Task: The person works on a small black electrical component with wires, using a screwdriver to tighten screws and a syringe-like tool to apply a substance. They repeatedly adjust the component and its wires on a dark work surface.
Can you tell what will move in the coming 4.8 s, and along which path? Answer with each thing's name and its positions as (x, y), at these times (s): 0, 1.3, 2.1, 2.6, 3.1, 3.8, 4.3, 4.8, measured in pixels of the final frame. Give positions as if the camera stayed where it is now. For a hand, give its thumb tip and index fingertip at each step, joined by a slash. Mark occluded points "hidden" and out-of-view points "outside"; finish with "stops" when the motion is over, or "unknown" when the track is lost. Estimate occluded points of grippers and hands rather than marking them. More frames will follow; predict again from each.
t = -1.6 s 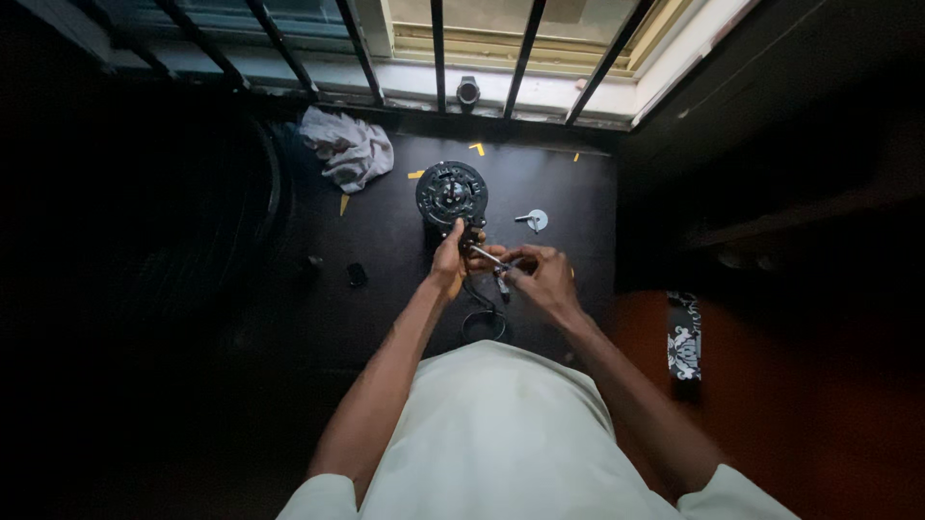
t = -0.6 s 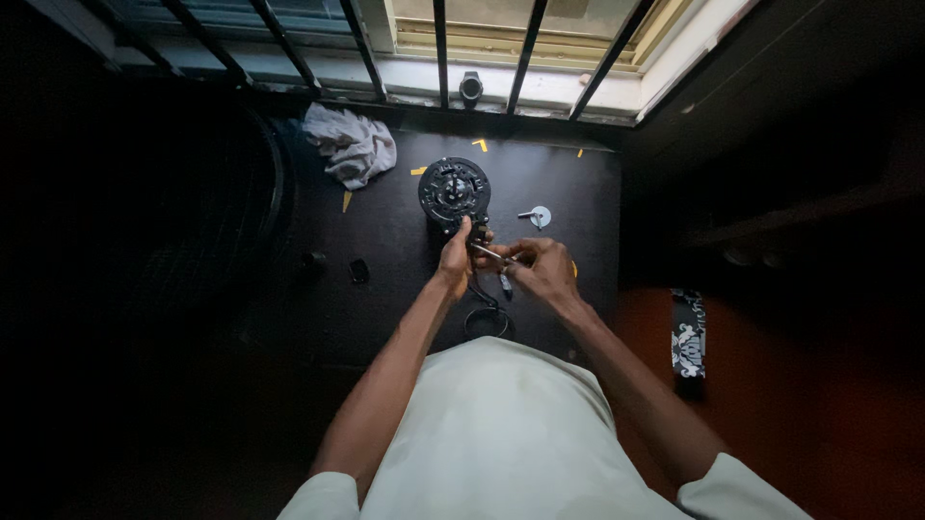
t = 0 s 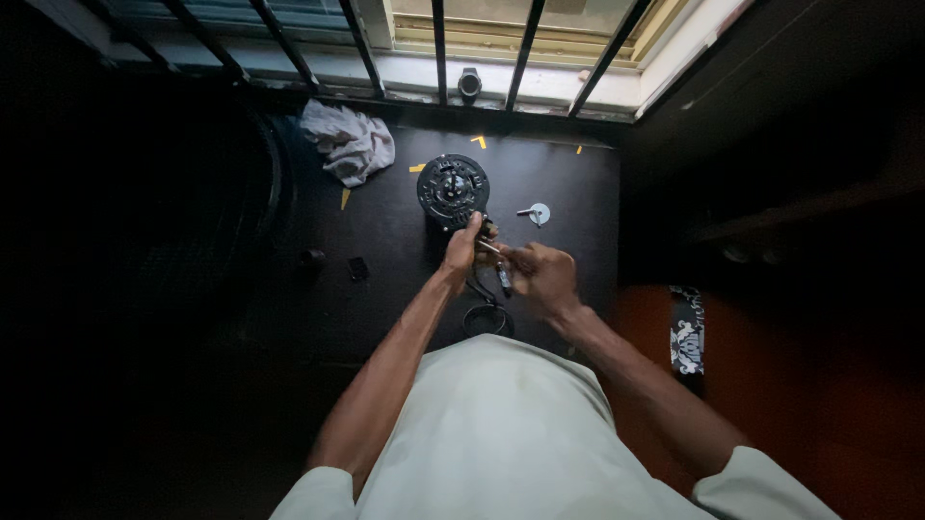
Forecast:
black-handled screwdriver: (504, 256) (510, 260) (518, 260) (517, 256) (517, 260) (512, 259) (521, 263) (524, 252)
left hand: (474, 214)/(495, 234) (476, 218)/(494, 238) (478, 211)/(495, 231) (479, 207)/(498, 225) (478, 208)/(496, 228) (481, 214)/(498, 236) (489, 213)/(505, 238) (451, 214)/(486, 217)
right hand: (506, 261)/(497, 246) (517, 252)/(516, 247) (525, 259)/(514, 258) (512, 274)/(509, 251) (522, 257)/(513, 261) (514, 270)/(503, 252) (524, 257)/(515, 259) (526, 260)/(520, 253)

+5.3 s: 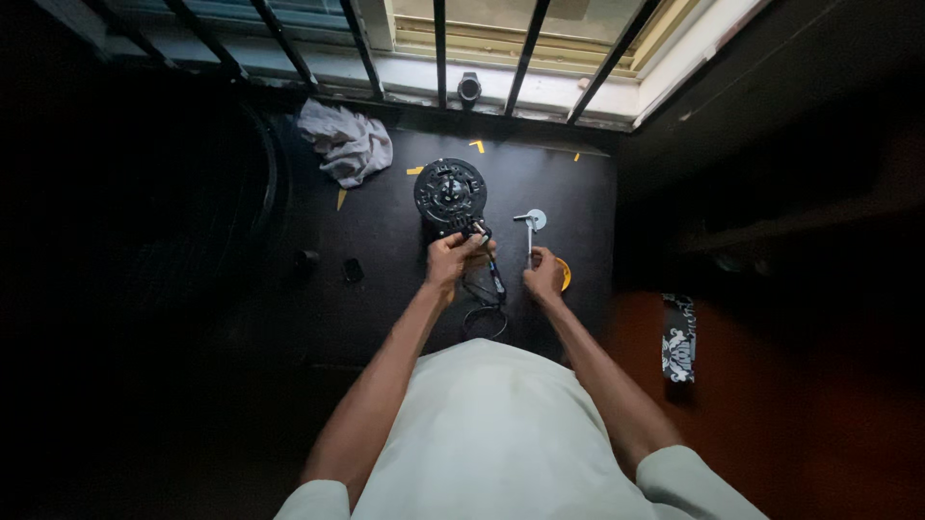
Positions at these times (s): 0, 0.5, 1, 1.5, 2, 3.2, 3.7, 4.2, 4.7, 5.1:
black-handled screwdriver: (530, 254) (515, 241) stops
black electrical plug with cord: (478, 233) (499, 245) (502, 243) (499, 242) (490, 233) (490, 232) (498, 235) (459, 224) stops
black plug cover: (353, 270) (353, 270) (353, 270) (353, 270) (353, 270) (353, 270) (353, 270) (353, 270) (348, 270) (428, 256)
left hand: (479, 237)/(484, 239) (486, 239)/(499, 255) (495, 254)/(501, 245) (493, 250)/(500, 246) (486, 241)/(490, 244) (492, 248)/(492, 242) (468, 273)/(460, 259) (391, 290)/(390, 283) (326, 316)/(327, 310) (380, 279)/(383, 273)
right hand: (529, 267)/(532, 248) (508, 247)/(506, 240) (517, 246)/(512, 236) (514, 249)/(511, 238) (500, 270)/(500, 260) (501, 260)/(500, 263) (509, 251)/(510, 253) (427, 272)/(428, 260) (336, 274)/(347, 260) (410, 257)/(412, 256)

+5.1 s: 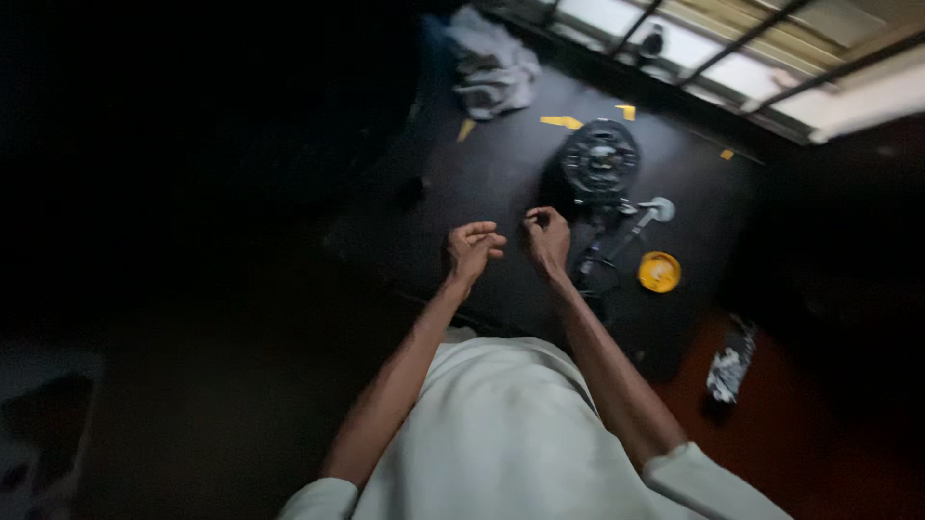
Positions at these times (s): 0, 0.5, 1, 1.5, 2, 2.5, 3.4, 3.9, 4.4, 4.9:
black electrical plug with cord: (626, 208) (619, 222) (649, 207) (663, 235) (665, 237) (659, 239) (660, 246) (658, 245) (634, 251) (630, 256)
black plug cover: (536, 220) (574, 234) (621, 250) (678, 271) (676, 256) (640, 236) (625, 226) (617, 225) (594, 227) (593, 235)
left hand: (492, 234)/(493, 227) (587, 245)/(590, 236) (602, 201)/(606, 193) (639, 229)/(642, 218) (641, 234)/(646, 220) (636, 232)/(641, 223) (639, 246)/(647, 228) (633, 227)/(642, 213) (611, 219)/(630, 223) (621, 235)/(632, 245)
right hand: (527, 219)/(527, 218) (631, 228)/(638, 234) (636, 252)/(633, 257) (736, 273)/(691, 259) (703, 288)/(715, 275) (682, 262)/(689, 251) (655, 260)/(673, 245) (645, 259)/(662, 248) (644, 261)/(653, 244) (636, 261)/(644, 241)

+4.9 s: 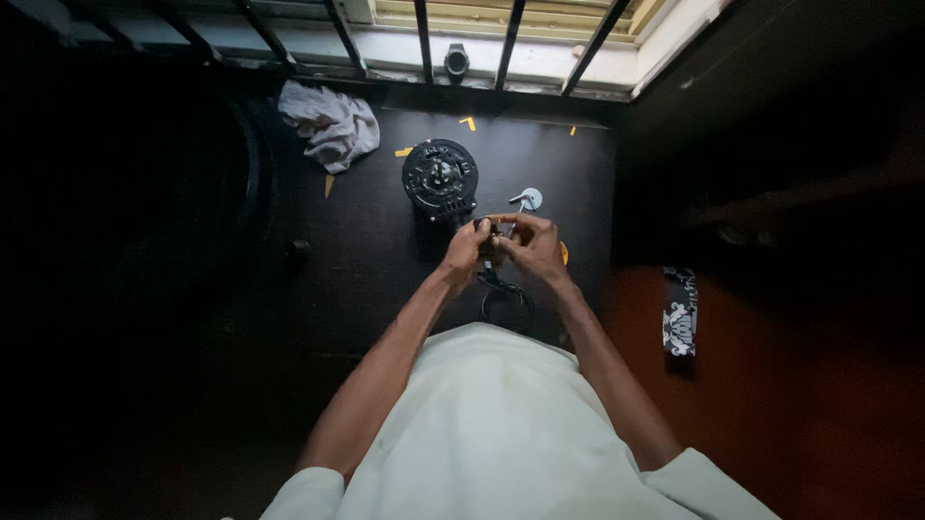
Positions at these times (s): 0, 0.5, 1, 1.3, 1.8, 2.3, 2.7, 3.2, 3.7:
small metal screw: hidden hidden hidden (532, 230) (503, 223) stops
left hand: (486, 220)/(503, 226) (482, 221)/(495, 218) (473, 220)/(494, 226) (466, 218)/(494, 220) (480, 219)/(503, 220) stops
right hand: (497, 238)/(499, 218) (554, 247)/(557, 240) (548, 249)/(551, 248) (535, 226)/(534, 228) (509, 222)/(506, 222) (506, 227)/(503, 224) stops

